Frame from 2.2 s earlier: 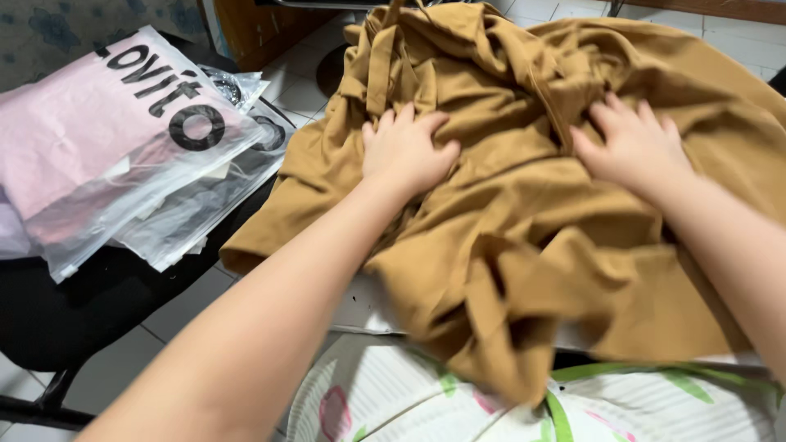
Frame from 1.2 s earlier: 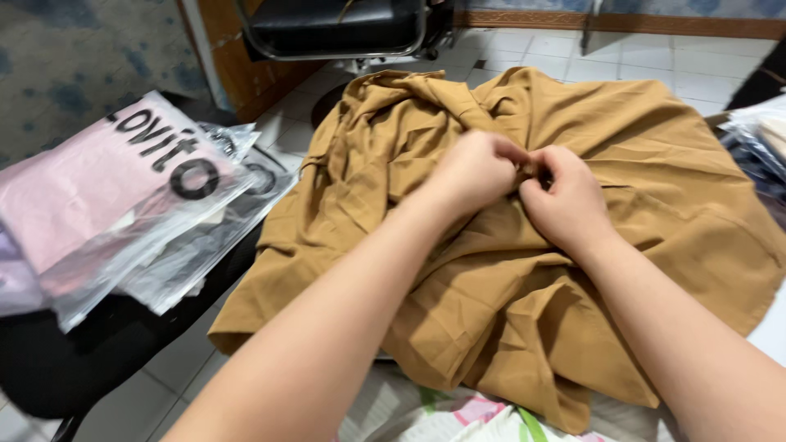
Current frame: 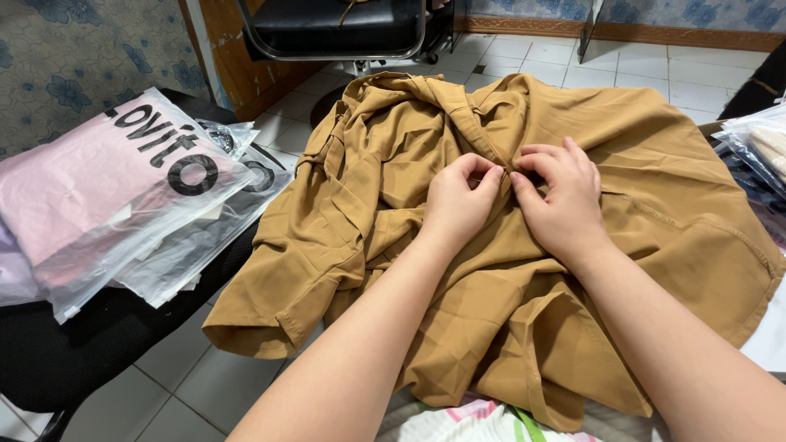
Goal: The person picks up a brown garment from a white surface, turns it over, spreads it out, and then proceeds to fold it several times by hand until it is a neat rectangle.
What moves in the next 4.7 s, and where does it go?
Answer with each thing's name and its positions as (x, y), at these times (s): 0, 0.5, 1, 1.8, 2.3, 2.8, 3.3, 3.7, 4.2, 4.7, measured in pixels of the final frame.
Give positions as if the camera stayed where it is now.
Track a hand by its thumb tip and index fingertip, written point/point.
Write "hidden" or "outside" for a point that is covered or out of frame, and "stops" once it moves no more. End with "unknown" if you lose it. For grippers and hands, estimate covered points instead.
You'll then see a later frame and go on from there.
mustard-brown garment: (504, 233) (503, 234) (506, 240) (501, 239) (503, 242) (491, 236) (502, 237) (533, 251) (500, 221) (474, 216)
left hand: (498, 170)/(493, 174) (486, 166)/(490, 171) (505, 176)/(490, 181) (504, 183)/(495, 191) (500, 182)/(495, 186) (498, 183)/(493, 189) (478, 189)/(471, 191) (411, 176)/(434, 150) (338, 186)/(335, 169) (478, 165)/(461, 167)
right hand: (515, 179)/(520, 166) (519, 180)/(521, 169) (543, 193)/(545, 183) (515, 194)/(518, 170) (521, 196)/(527, 181) (521, 161)/(513, 134) (502, 193)/(479, 176) (532, 275)/(516, 236) (514, 197)/(498, 165) (481, 177)/(517, 122)

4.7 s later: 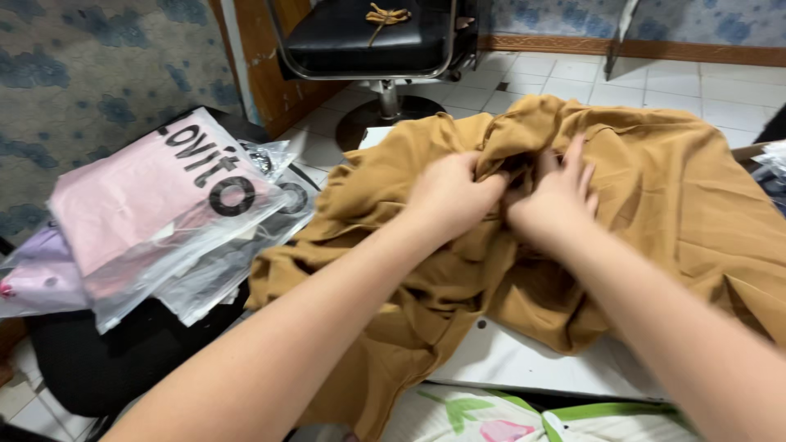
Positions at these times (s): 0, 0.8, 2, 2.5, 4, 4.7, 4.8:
mustard-brown garment: (497, 233) (507, 241) (499, 207) (527, 268) (497, 265) stops
left hand: (502, 184)/(486, 185) (487, 199)/(483, 205) (394, 190)/(406, 190) (420, 147)/(432, 129) (449, 139)/(463, 124) (472, 148)/(480, 135) (477, 170)/(475, 148)
right hand: (504, 195)/(541, 142) (549, 163)/(560, 130) (505, 230)/(513, 241) (522, 165)/(527, 114) (517, 162)/(498, 139) (509, 172)/(499, 156) (520, 161)/(502, 152)

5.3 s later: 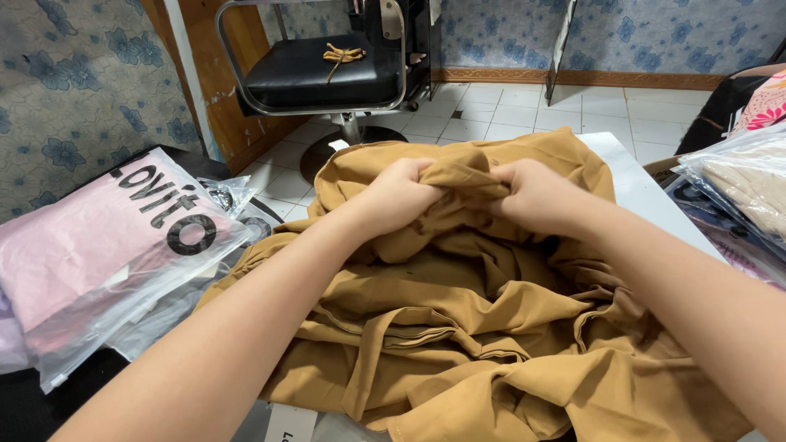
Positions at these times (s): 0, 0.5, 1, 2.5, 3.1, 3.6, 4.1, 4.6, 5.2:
mustard-brown garment: (473, 289) (476, 291) (464, 277) (483, 257) (487, 257) (476, 257) (468, 270) (463, 263) (464, 211)
left hand: (454, 191)/(460, 186) (455, 202)/(457, 215) (419, 95)/(476, 83) (332, 95)/(333, 94) (415, 140)/(481, 149) (359, 158)/(393, 121) (330, 159)/(367, 129) (340, 156)/(379, 112) (241, 110)/(276, 60)
right hand: (473, 209)/(466, 200) (486, 247)/(478, 220) (476, 200)/(469, 177) (527, 160)/(514, 167) (501, 125)/(469, 113) (513, 114)/(496, 109) (471, 155)/(449, 167) (488, 122)/(444, 121) (614, 17)/(590, 5)

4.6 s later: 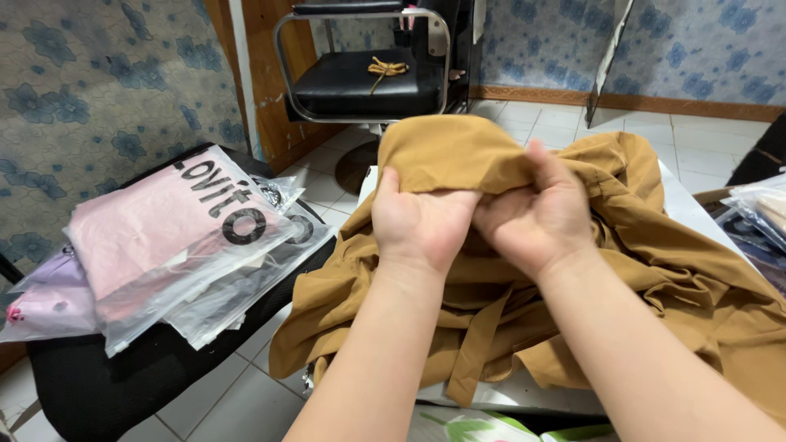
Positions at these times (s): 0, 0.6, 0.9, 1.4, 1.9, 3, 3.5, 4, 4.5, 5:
mustard-brown garment: (497, 273) (499, 223) (513, 269) (511, 273) (507, 276) (510, 264) (535, 265) (536, 256) (550, 273) (546, 263)
left hand: (387, 162)/(427, 124) (301, 114)/(336, 72) (493, 163)/(515, 172) (377, 148)/(421, 127) (441, 160)/(476, 157) (361, 130)/(383, 126) (436, 202)/(433, 199) (334, 49)/(375, 62) (442, 167)/(446, 183) (326, 51)/(360, 45)
right hand: (533, 140)/(489, 136) (660, 49)/(636, 36) (520, 176)/(508, 170) (596, 158)/(584, 143) (527, 169)/(517, 167) (596, 165)/(599, 161) (509, 259)/(545, 217) (614, 272)/(586, 246) (564, 228)/(585, 181) (583, 248)/(581, 213)

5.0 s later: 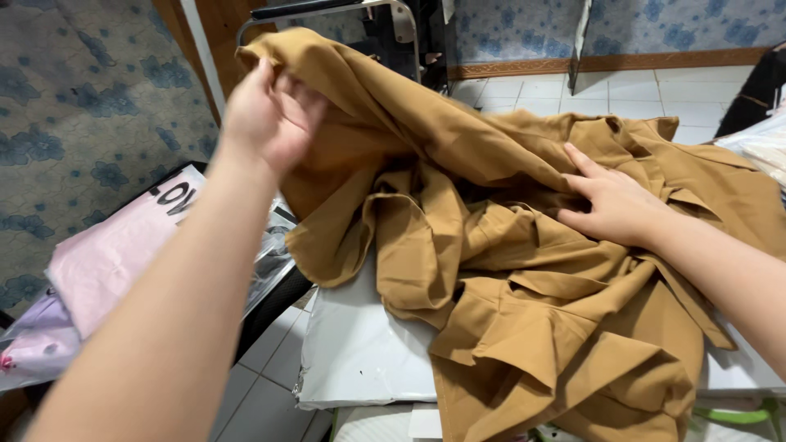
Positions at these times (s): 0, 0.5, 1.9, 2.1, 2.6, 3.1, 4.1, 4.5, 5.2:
mustard-brown garment: (522, 239) (531, 247) (525, 252) (534, 252) (523, 246) (519, 249) (508, 231) (512, 238) (511, 238)
left hand: (258, 50)/(296, 37) (337, 115)/(352, 122) (255, 100)/(313, 91) (374, 168)/(391, 160) (259, 80)/(272, 85) (298, 155)/(326, 155) (217, 84)/(267, 81) (277, 148)/(304, 168) (303, 178)/(318, 170)
right hand: (560, 217)/(556, 180) (549, 213)/(549, 173) (544, 215)/(538, 174) (542, 214)/(541, 170) (573, 216)/(584, 163) (597, 205)/(591, 180) (592, 159)/(594, 149) (575, 189)/(578, 168) (569, 186)/(571, 165)

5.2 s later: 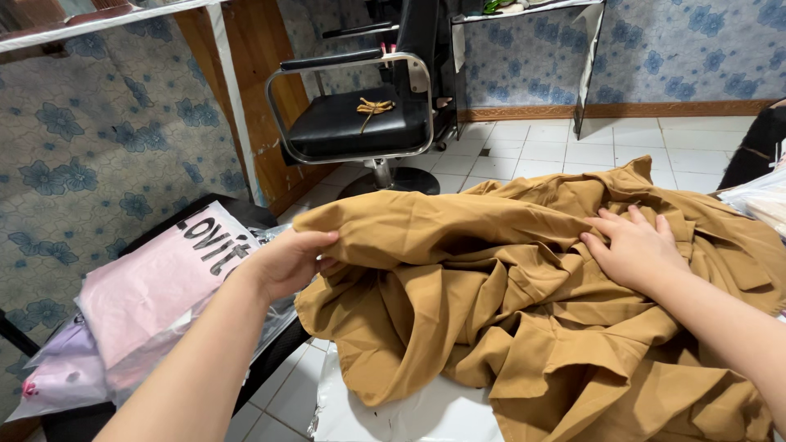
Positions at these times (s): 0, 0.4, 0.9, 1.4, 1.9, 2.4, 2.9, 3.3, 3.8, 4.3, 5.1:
mustard-brown garment: (531, 289) (534, 292) (530, 288) (531, 286) (518, 280) (523, 285) (489, 261) (465, 259) (468, 248) (476, 238) (463, 254)
left hand: (332, 226)/(346, 218) (277, 185)/(305, 178) (300, 178)/(314, 187) (309, 196)/(364, 217) (260, 211)/(228, 196) (479, 291)/(479, 270) (328, 166)/(339, 171) (316, 206)/(327, 204) (397, 312)/(367, 269) (361, 222)/(371, 207) (393, 253)/(390, 235)
right hand: (588, 238)/(588, 218) (601, 242)/(598, 220) (537, 293)/(538, 235) (563, 257)/(562, 211) (542, 285)/(543, 242) (524, 277)/(520, 250) (614, 273)/(592, 263) (592, 121)/(586, 105) (548, 280)/(543, 242) (544, 213)/(529, 219) (502, 266)/(500, 233)

